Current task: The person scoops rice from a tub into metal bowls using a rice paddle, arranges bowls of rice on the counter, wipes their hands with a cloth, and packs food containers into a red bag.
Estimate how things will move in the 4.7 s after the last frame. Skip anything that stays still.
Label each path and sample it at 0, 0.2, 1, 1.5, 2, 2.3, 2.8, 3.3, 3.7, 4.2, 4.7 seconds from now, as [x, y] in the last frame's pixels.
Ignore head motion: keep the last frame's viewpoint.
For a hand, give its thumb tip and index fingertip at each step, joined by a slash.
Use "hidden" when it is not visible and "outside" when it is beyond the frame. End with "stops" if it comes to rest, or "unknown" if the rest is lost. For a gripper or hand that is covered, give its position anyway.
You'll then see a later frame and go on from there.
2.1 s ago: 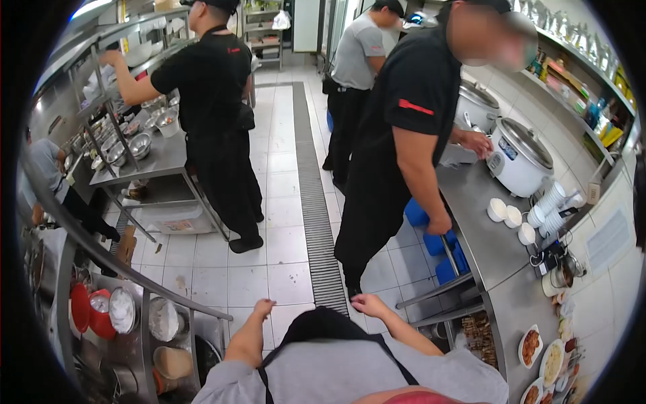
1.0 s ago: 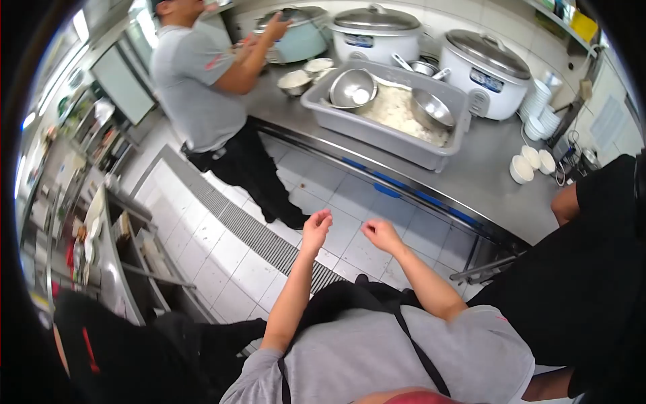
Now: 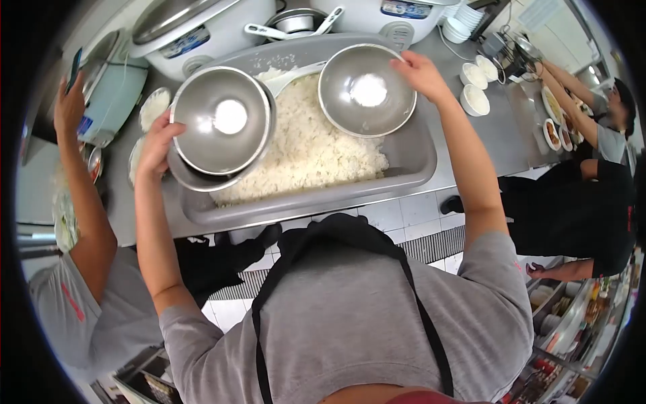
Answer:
large metal bowl: [367, 90] [428, 74] [505, 120] [258, 61] [166, 93] [196, 77] [215, 82] [264, 80] [217, 62] [231, 76] [272, 94]
small metal bowl: [221, 119] [274, 58] [434, 78] stops
large metal bowl: [212, 174] [253, 118] [438, 108] hidden hidden hidden hidden hidden hidden hidden hidden
white rice paddle: [288, 78] [288, 78] [288, 78] [288, 78] [304, 41] [304, 88] [316, 123] [289, 48] [338, 70] [338, 128] [281, 37]
left hand: [184, 125]/[193, 107] [228, 55]/[234, 34] [439, 62]/[426, 43] [240, 103]/[235, 92] [151, 127]/[149, 124] [173, 101]/[171, 105] [188, 96]/[190, 96] [222, 90]/[226, 89] [190, 86]/[192, 83] [201, 96]/[203, 93] [235, 106]/[240, 102]
right hand: [395, 61]/[398, 62] [467, 87]/[462, 86] [531, 130]/[528, 126] [339, 50]/[326, 38] [336, 35]/[319, 23] [346, 97]/[324, 77] [338, 132]/[316, 113] [335, 47]/[310, 33] [375, 81]/[363, 63] [356, 138]/[341, 117] [344, 27]/[302, 15]

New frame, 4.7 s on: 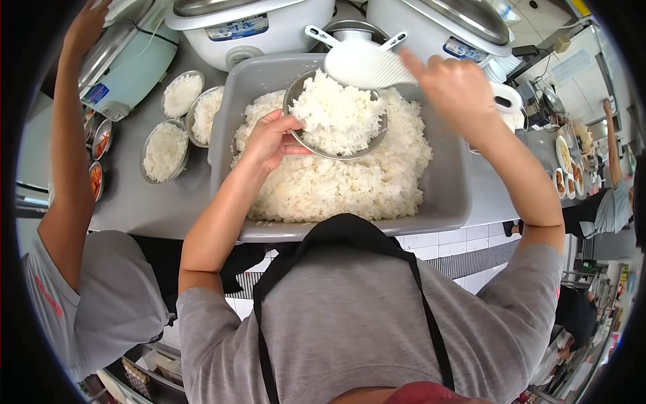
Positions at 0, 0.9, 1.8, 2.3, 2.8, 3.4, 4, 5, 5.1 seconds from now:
large metal bowl: [335, 113] [279, 73] [321, 103] [286, 82] [133, 163] [137, 124] stops
small metal bowl: [474, 122] [474, 122] [474, 122] [474, 122] [474, 122] [474, 122] [474, 122] [328, 87] [268, 64]
white rice paddle: [384, 67] [375, 160] [355, 86] [393, 36] [371, 66] [373, 59] [529, 130] [440, 67] [388, 62]
left hand: [298, 119]/[302, 115] [246, 91]/[247, 86] [286, 110]/[288, 102] [244, 113]/[248, 98] [135, 193]/[132, 188] [132, 144]/[134, 148] [163, 105]/[166, 111] [304, 94]/[302, 79] [249, 88]/[246, 74]
right hand: [440, 75]/[403, 47] [406, 169]/[389, 144] [420, 95]/[393, 67] [419, 90]/[418, 56] [393, 104]/[396, 79] [395, 101]/[399, 80] [516, 149]/[521, 157] [416, 70]/[420, 74] [409, 78]/[419, 69]

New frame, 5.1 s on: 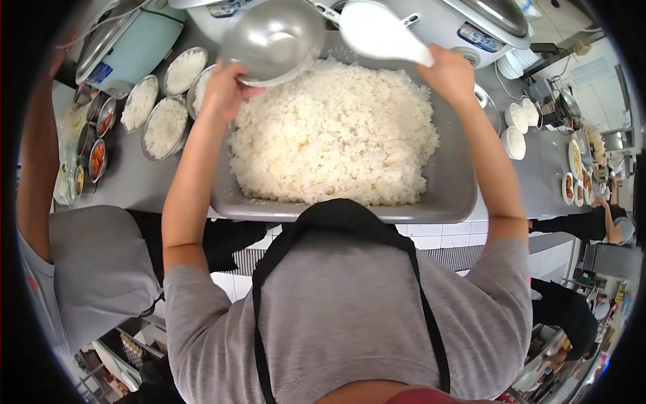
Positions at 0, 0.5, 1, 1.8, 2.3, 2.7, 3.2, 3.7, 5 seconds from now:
small metal bowl: [273, 40] [251, 41] [287, 73] [282, 48] [310, 76] [334, 84] [323, 70] [123, 117] [129, 155]
white rice paddle: [392, 38] [351, 109] [384, 88] [391, 137] [414, 92] [363, 55] [396, 25] [471, 59] [545, 121]
left hand: [247, 64]/[246, 50] [231, 62]/[220, 45] [265, 79]/[257, 52] [254, 70]/[251, 49] [284, 86]/[280, 61] [299, 95]/[297, 63] [288, 87]/[279, 58] [123, 151]/[109, 139] [311, 140]/[315, 141]
right hand: [417, 59]/[429, 51] [373, 113]/[352, 93] [406, 90]/[382, 70] [416, 149]/[398, 122] [436, 101]/[412, 70] [425, 55]/[386, 30] [441, 64]/[434, 25] [486, 103]/[494, 74] [522, 135]/[527, 143]

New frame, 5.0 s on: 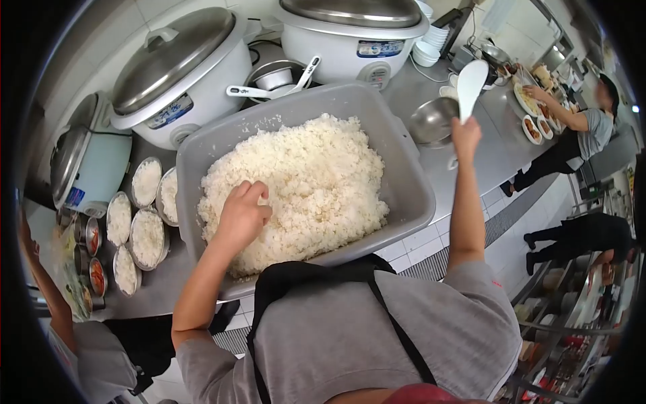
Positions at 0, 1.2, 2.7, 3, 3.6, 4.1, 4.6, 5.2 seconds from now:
large metal bowl: [435, 122] [197, 146] [221, 158] [256, 161] [281, 174] [241, 170] [230, 175] [259, 185]
white rice paddle: [469, 89] [294, 191] [350, 213] [345, 151] [291, 127] [341, 139] [345, 182] [258, 154]
left hand: [263, 214]/[267, 214] [185, 178]/[177, 165] [202, 190]/[197, 171] [234, 188]/[222, 166] [250, 196]/[237, 174] [220, 205]/[207, 186] [212, 206]/[201, 187] [235, 209]/[219, 188]
right hand: [454, 115]/[463, 118] [322, 181]/[317, 178] [362, 213]/[362, 203] [360, 146]/[360, 137] [342, 121]/[346, 121] [374, 139]/[372, 134] [372, 179]/[361, 172] [309, 130]/[304, 126]

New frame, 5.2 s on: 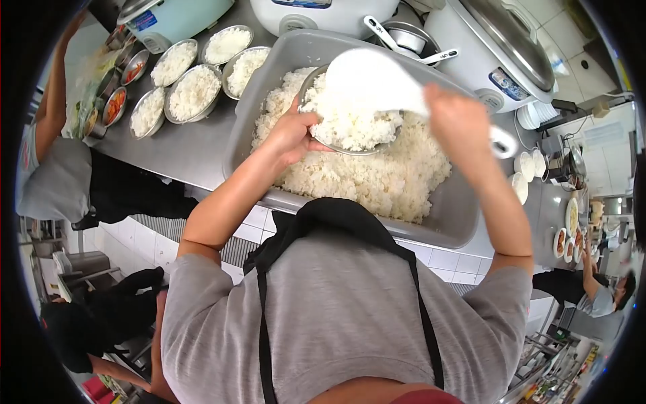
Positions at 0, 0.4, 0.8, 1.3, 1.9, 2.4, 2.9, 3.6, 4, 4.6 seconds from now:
large metal bowl: [349, 113] [337, 108] [175, 122] [154, 148] [153, 142] [153, 142] hidden hidden hidden hidden
white rice paddle: [386, 86] [367, 108] [458, 94] [437, 102] [426, 110] [404, 156] [404, 164] [409, 178] [388, 159] [388, 159]
small white bowl of rice: [519, 188] [519, 188] [519, 188] [519, 188] [519, 188] [519, 188] [519, 188] [519, 188] [519, 188] [541, 217]
left hand: [318, 117]/[311, 90] [314, 112]/[303, 87] [165, 165]/[160, 142] [152, 166]/[146, 166] [118, 135]/[120, 128] [139, 101]/[141, 97] [293, 83]/[303, 72] [488, 280]/[487, 284] [506, 168]/[494, 161] [541, 201]/[533, 191]
right hand: [441, 103]/[438, 96] [417, 131]/[417, 116] [465, 140]/[470, 128] [448, 142]/[453, 131] [440, 146]/[448, 136] [425, 177]/[429, 163] [421, 156]/[422, 150] [484, 264]/[487, 265] [500, 322]/[503, 325] [539, 227]/[553, 227]

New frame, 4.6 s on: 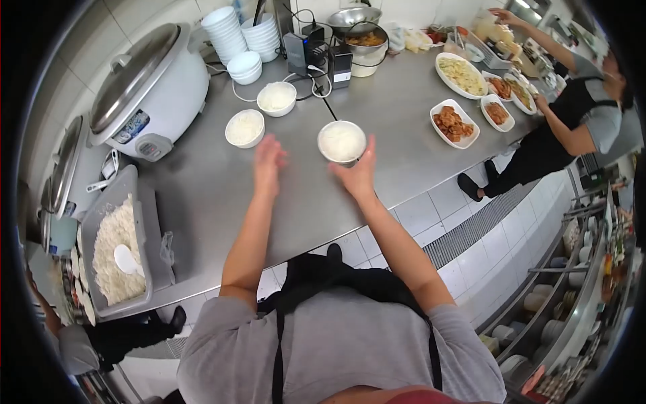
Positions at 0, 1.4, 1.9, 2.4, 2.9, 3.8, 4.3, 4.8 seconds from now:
small white bowl of rice: [341, 141] [429, 78] stops
small white bowl of rice: [244, 128] [256, 128] [349, 114] [384, 90] stops
small white bowl of rice: [277, 98] [288, 102] [391, 110] [419, 95] stops
left hand: [273, 142]/[272, 138] [270, 140]/[229, 116] [355, 127]/[321, 91] [289, 135]/[294, 129] [254, 157]/[254, 154] [235, 188]/[239, 186] [328, 181]/[326, 179] [495, 240]/[497, 237]
right hand: [333, 162]/[371, 133] [303, 99]/[309, 100] [400, 115]/[403, 120] [379, 137]/[366, 151] [298, 86]/[299, 86] [332, 133]/[334, 134] [347, 147]/[351, 147] [501, 251]/[503, 250]

